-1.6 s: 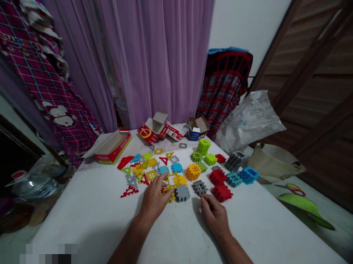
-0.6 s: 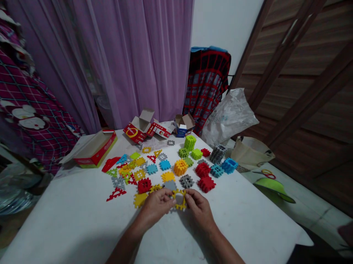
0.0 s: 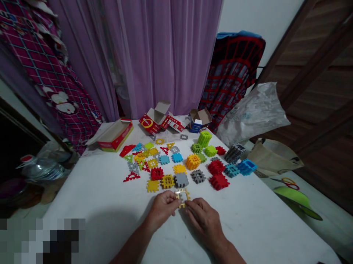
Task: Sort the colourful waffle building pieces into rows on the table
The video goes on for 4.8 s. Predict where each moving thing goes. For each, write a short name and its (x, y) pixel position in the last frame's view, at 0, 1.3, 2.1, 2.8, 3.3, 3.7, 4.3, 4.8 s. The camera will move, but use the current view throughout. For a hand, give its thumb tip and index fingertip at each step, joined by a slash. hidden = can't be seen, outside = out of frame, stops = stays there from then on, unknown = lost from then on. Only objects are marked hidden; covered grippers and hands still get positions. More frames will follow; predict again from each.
yellow square frame piece: (182, 197) (176, 193) (168, 180) stops
left hand: (185, 200)/(177, 202) (156, 180)/(160, 166) (155, 178)/(159, 164) (168, 189)/(169, 183) (167, 187)/(168, 184) (163, 184)/(163, 179) (154, 177)/(155, 165) (167, 188)/(168, 183)
right hand: (189, 209)/(185, 203) (179, 202)/(175, 198) (171, 185)/(170, 186) (186, 199)/(184, 200) stops

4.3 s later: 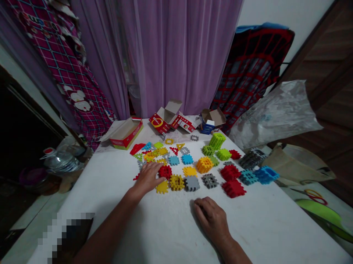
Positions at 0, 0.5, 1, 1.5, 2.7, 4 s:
left hand: (163, 177)/(164, 165) (177, 190)/(178, 185) (179, 188)/(181, 186) (161, 177)/(162, 164) (162, 179)/(164, 165) (159, 194)/(158, 186)

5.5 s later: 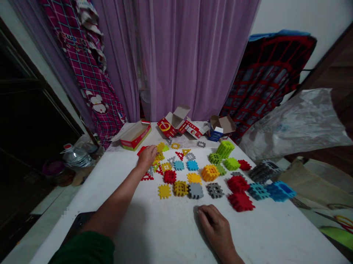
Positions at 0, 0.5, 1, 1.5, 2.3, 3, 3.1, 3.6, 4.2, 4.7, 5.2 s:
bright yellow solid square piece: hidden hidden hidden hidden hidden (160, 157) (160, 157) (159, 155) (153, 157) (152, 154) (186, 180)
left hand: (156, 150)/(158, 151) (159, 187)/(160, 190) (161, 198)/(161, 186) (162, 198)/(162, 187) (163, 199)/(162, 186) (157, 164)/(155, 156) (155, 164)/(154, 157) (156, 160)/(154, 156) (154, 161)/(152, 159) (150, 154)/(152, 155) (185, 180)/(181, 177)
right hand: (200, 211)/(198, 212) (201, 212)/(199, 212) (201, 211)/(198, 212) (201, 212)/(198, 212) (200, 212)/(198, 213) (200, 212)/(197, 213) (199, 212)/(197, 213) (200, 212)/(197, 214) (199, 212)/(197, 214) (200, 211)/(196, 213) (201, 203)/(199, 192)

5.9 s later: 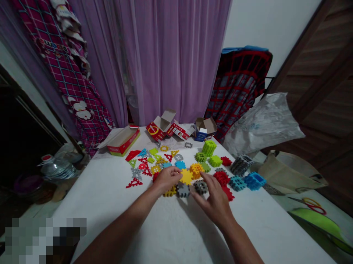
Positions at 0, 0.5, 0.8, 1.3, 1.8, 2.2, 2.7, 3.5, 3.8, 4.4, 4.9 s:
lime green solid square piece: (153, 152) (153, 152) (153, 152) (153, 152) (153, 152) (153, 152) (153, 152) (153, 152) (153, 152) (155, 151) (168, 152)
left hand: (182, 175)/(181, 173) (178, 170)/(178, 169) (179, 173)/(179, 174) (180, 173)/(188, 176) (182, 178)/(190, 181) (179, 173)/(187, 174) (175, 172)/(179, 173) (157, 161)/(160, 161) (147, 151)/(149, 149) (153, 154)/(153, 154) (165, 151)/(165, 153)
right hand: (194, 191)/(197, 174) (209, 211)/(204, 210) (209, 211)/(203, 211) (208, 212)/(203, 211) (208, 212)/(203, 211) (208, 211)/(203, 211) (208, 212)/(203, 211) (205, 210)/(201, 209) (201, 208)/(199, 207) unknown

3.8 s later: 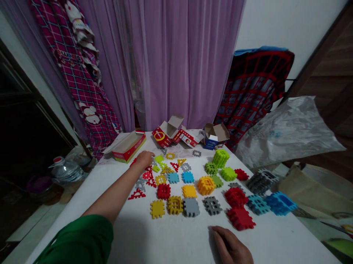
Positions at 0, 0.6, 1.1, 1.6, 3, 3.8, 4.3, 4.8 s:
lime green solid square piece: (159, 158) (160, 158) (174, 161) (205, 200) (229, 170) stops
left hand: (152, 159)/(154, 157) (158, 162)/(159, 162) (170, 161)/(171, 162) (203, 198)/(198, 202) (143, 183)/(141, 177) (142, 175)/(144, 173) (148, 164)/(147, 161) (146, 164)/(148, 161)

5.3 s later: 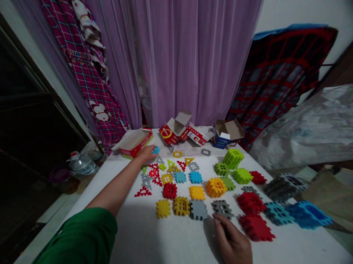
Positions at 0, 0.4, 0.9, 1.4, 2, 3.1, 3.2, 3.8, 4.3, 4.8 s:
light blue triangle piece: (156, 150) (163, 158) (169, 155) hidden hidden (164, 159) stops
yellow piece with round hole: (177, 154) (177, 154) (177, 154) (177, 154) (177, 152) (195, 218) (192, 223) (187, 236) (181, 202) (182, 204)
left hand: (156, 155)/(157, 148) (166, 155)/(166, 154) (169, 160)/(170, 155) (172, 156)/(174, 153) (174, 155)/(175, 155) (194, 215)/(190, 212) (190, 227)/(185, 209) (182, 243)/(178, 243) (177, 206)/(173, 212) (180, 206)/(175, 214)
right hand: (215, 223)/(212, 217) (215, 222)/(211, 217) (214, 221)/(209, 216) (216, 220)/(211, 215) (216, 218)/(211, 214) (202, 234)/(206, 218) (201, 240)/(202, 223) (197, 233)/(193, 226) (211, 232)/(206, 224) (212, 232)/(206, 224)

